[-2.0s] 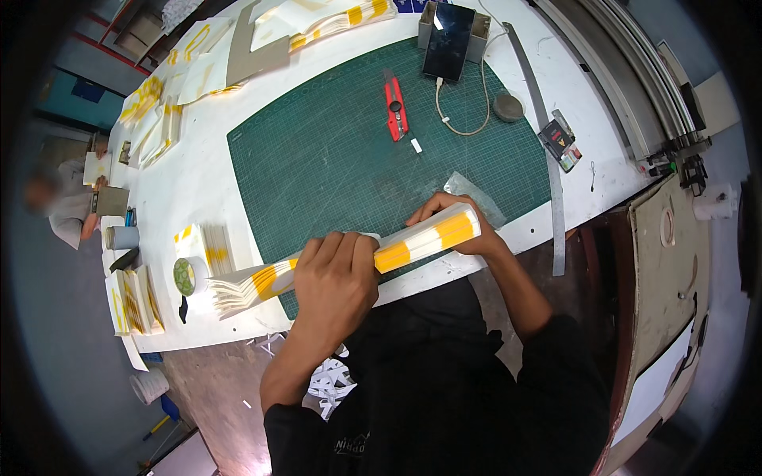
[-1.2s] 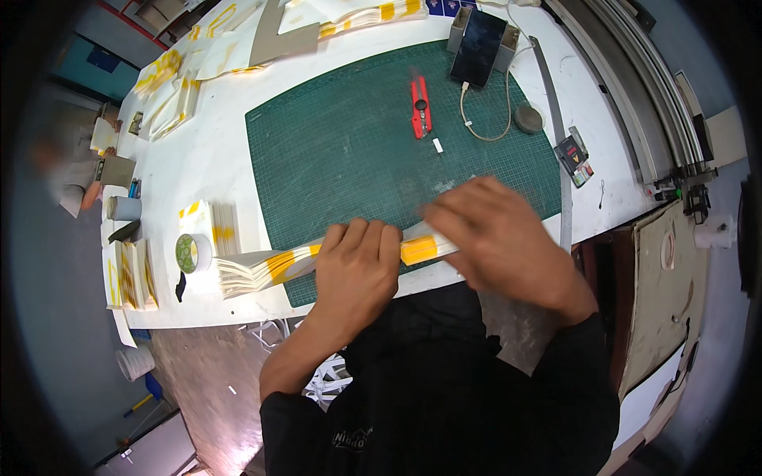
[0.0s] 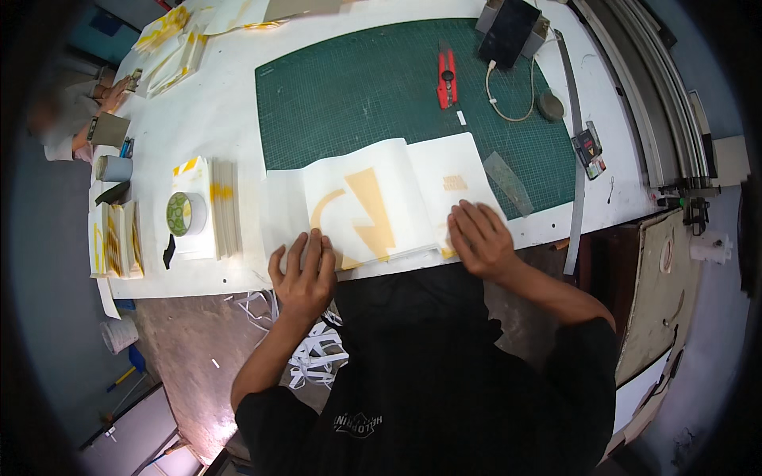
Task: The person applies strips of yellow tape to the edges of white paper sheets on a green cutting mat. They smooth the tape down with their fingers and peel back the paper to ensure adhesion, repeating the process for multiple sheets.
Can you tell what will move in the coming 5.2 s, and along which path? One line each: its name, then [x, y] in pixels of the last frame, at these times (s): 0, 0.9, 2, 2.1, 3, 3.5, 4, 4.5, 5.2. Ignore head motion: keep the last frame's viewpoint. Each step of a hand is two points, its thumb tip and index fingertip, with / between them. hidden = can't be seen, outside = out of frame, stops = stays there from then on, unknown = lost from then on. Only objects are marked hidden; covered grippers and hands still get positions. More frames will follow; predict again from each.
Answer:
stack of white and yellow printed sheets: [379, 205] [379, 220] [370, 197] stops
white sheet with yellow logo: [379, 202] [380, 218] [371, 194] stops
left hand: [320, 252]/[323, 244] [395, 274]/[404, 250] [396, 253]/[403, 221] [399, 254]/[404, 221] [427, 255]/[427, 222] [426, 251]/[429, 220] unknown
right hand: [456, 229]/[456, 217] [449, 250]/[448, 238] [460, 249]/[453, 233] [460, 249]/[453, 233] [472, 246]/[467, 234] [462, 249]/[462, 233] [460, 249]/[459, 233] stops

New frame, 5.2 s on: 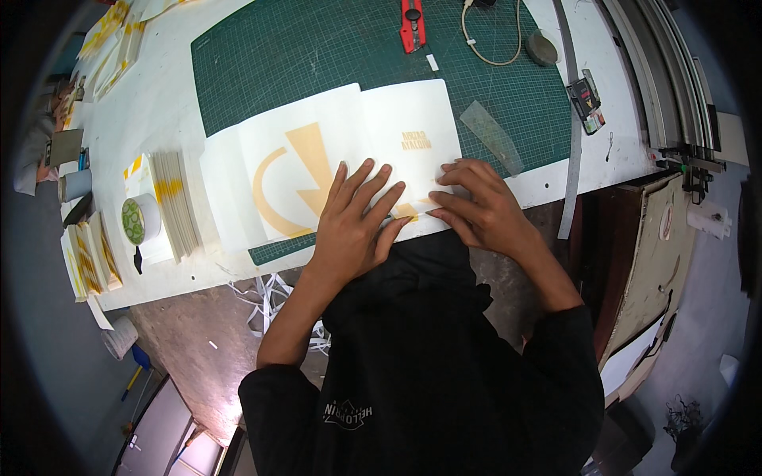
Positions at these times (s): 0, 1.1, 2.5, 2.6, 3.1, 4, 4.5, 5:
clear plastic strip: [492, 136] [492, 136] [492, 136] [492, 136] [492, 136] [492, 136] [490, 132] [446, 231]
left hand: [402, 219]/[402, 186] [401, 222]/[400, 185] [396, 224]/[392, 187] [394, 232]/[395, 196] [396, 238]/[401, 202] [397, 223]/[393, 199] [404, 193]/[386, 185] [406, 193]/[385, 185]
right hand: [439, 215]/[435, 197] [466, 217]/[470, 188] [418, 193]/[423, 185] [418, 193]/[423, 186] [418, 195]/[424, 186] [456, 185]/[471, 180] [482, 133]/[507, 123] [445, 203]/[457, 180]

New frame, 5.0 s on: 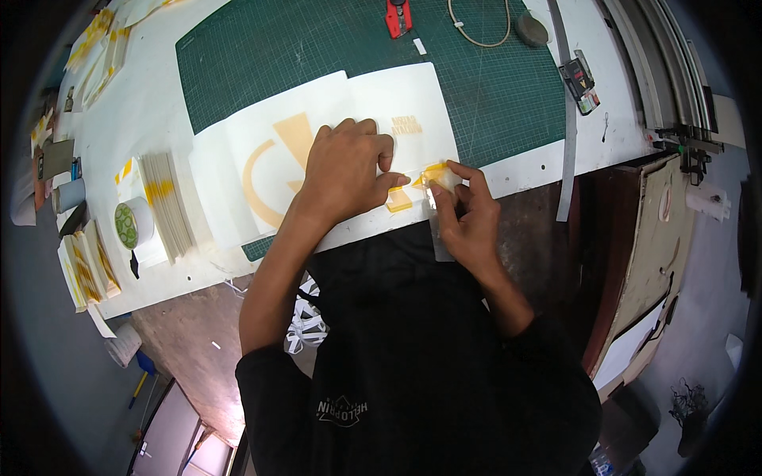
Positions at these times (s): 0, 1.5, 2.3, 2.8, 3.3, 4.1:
white sheet with yellow logo: [324, 152] [323, 153] [318, 149] [313, 146] [121, 71] [266, 44]
clear plastic strip: [441, 217] [472, 170] [474, 150] [435, 176] [431, 181] [446, 185]
left hand: [399, 180]/[377, 172] [402, 196]/[380, 163] [377, 175]/[361, 147] [345, 158]/[329, 154] [176, 15]/[156, 14] [375, 190]/[382, 175]
right hand: [439, 188]/[450, 164] [462, 171]/[463, 151] [439, 150]/[442, 122] [420, 180]/[426, 164] [416, 184]/[425, 167] [435, 197]/[431, 172]

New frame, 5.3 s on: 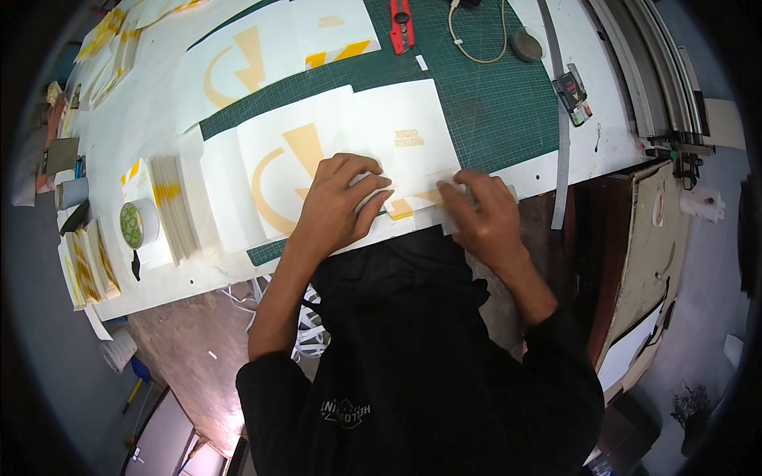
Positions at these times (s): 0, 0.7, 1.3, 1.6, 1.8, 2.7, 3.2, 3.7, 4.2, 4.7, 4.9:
clear plastic strip: [450, 214] [429, 182] [444, 174] [464, 195] [439, 240] [416, 237] [417, 235] [471, 214] [415, 240] [408, 239] [411, 245]
left hand: [381, 195]/[385, 184] [382, 227]/[393, 195] [405, 236]/[402, 194] [403, 232]/[401, 194] [401, 232]/[399, 194] [396, 228]/[396, 193] [397, 212]/[391, 195] [405, 189]/[381, 180] [407, 189]/[379, 168] stops
right hand: [451, 204]/[444, 185] [438, 193]/[423, 174] [438, 183]/[448, 170] [455, 190]/[462, 168] [443, 230]/[437, 195] [431, 236]/[421, 197] [428, 230]/[422, 197] [465, 216]/[470, 184] [397, 211]/[403, 207] [395, 207]/[407, 215] [395, 214]/[407, 221]

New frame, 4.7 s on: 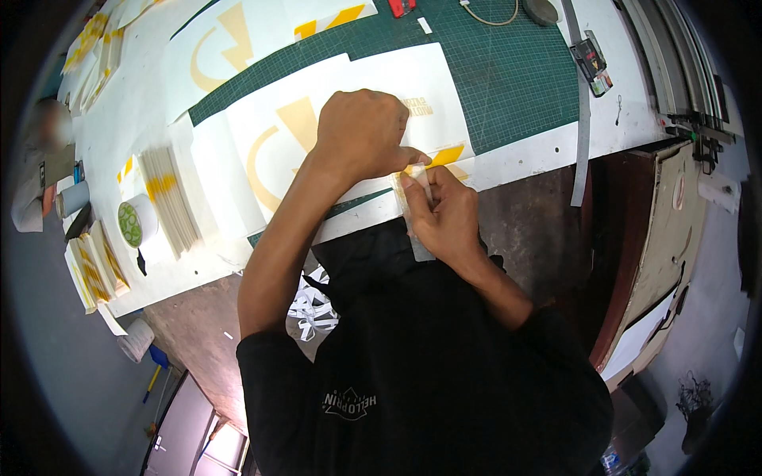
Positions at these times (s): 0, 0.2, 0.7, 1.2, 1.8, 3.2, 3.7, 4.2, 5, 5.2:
white sheet with yellow logo: [330, 136] [331, 135] [331, 136] [334, 135] [335, 137] [335, 135] [333, 133] [319, 126] [107, 98] hidden
clear plastic strip: [418, 217] [421, 222] [414, 222] [439, 214] [489, 175] [527, 155] [519, 142] [493, 147] [489, 149] [493, 153]
left hand: [416, 163]/[385, 141] [419, 165]/[383, 144] [418, 164]/[380, 143] [413, 161]/[382, 142] [413, 162]/[381, 143] [427, 176]/[407, 142] [395, 152]/[384, 149] [333, 115]/[339, 114] unknown
right hand: [403, 182]/[417, 190] [403, 189]/[416, 197] [398, 187]/[413, 197] [431, 178]/[442, 185] [486, 161]/[487, 170] [527, 141]/[523, 146] [500, 134]/[498, 123] [471, 143]/[468, 132] [472, 144]/[466, 137] [474, 149]/[467, 140]

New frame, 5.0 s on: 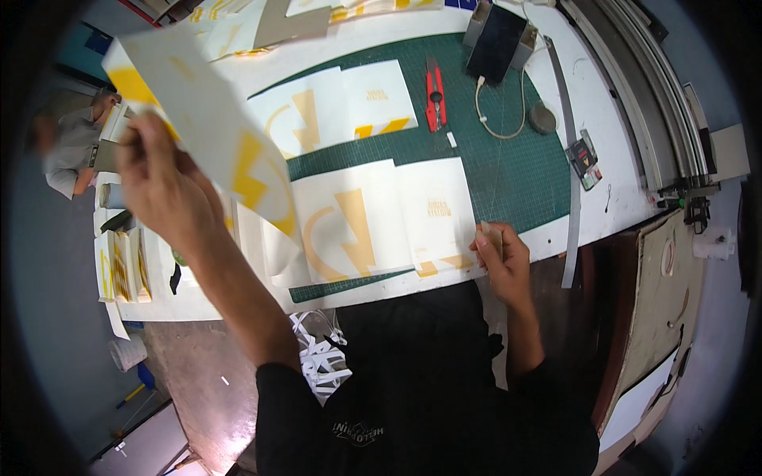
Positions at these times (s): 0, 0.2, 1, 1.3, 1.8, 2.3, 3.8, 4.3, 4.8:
white sheet with yellow logo: [208, 137] [190, 44] [324, 109] [326, 115] stops
clear plastic strip: [492, 242] [494, 245] [499, 252] [504, 258] [499, 255] [494, 260] [467, 267] [448, 248] [449, 248]
left hand: [154, 116]/[161, 107] [219, 4]/outside [383, 132]/[377, 128] [399, 184]/[397, 172] [398, 254]/[404, 244] [399, 254]/[412, 237] [404, 257]/[415, 237] [408, 275]/[417, 252] [428, 291]/[426, 256]
right hand: [478, 238]/[474, 232] [480, 242]/[475, 234] [486, 250]/[488, 241] [489, 253]/[495, 242] [487, 254]/[488, 241] [484, 261]/[485, 246] [450, 270]/[444, 260] [453, 253]/[444, 243] [456, 249]/[448, 239]

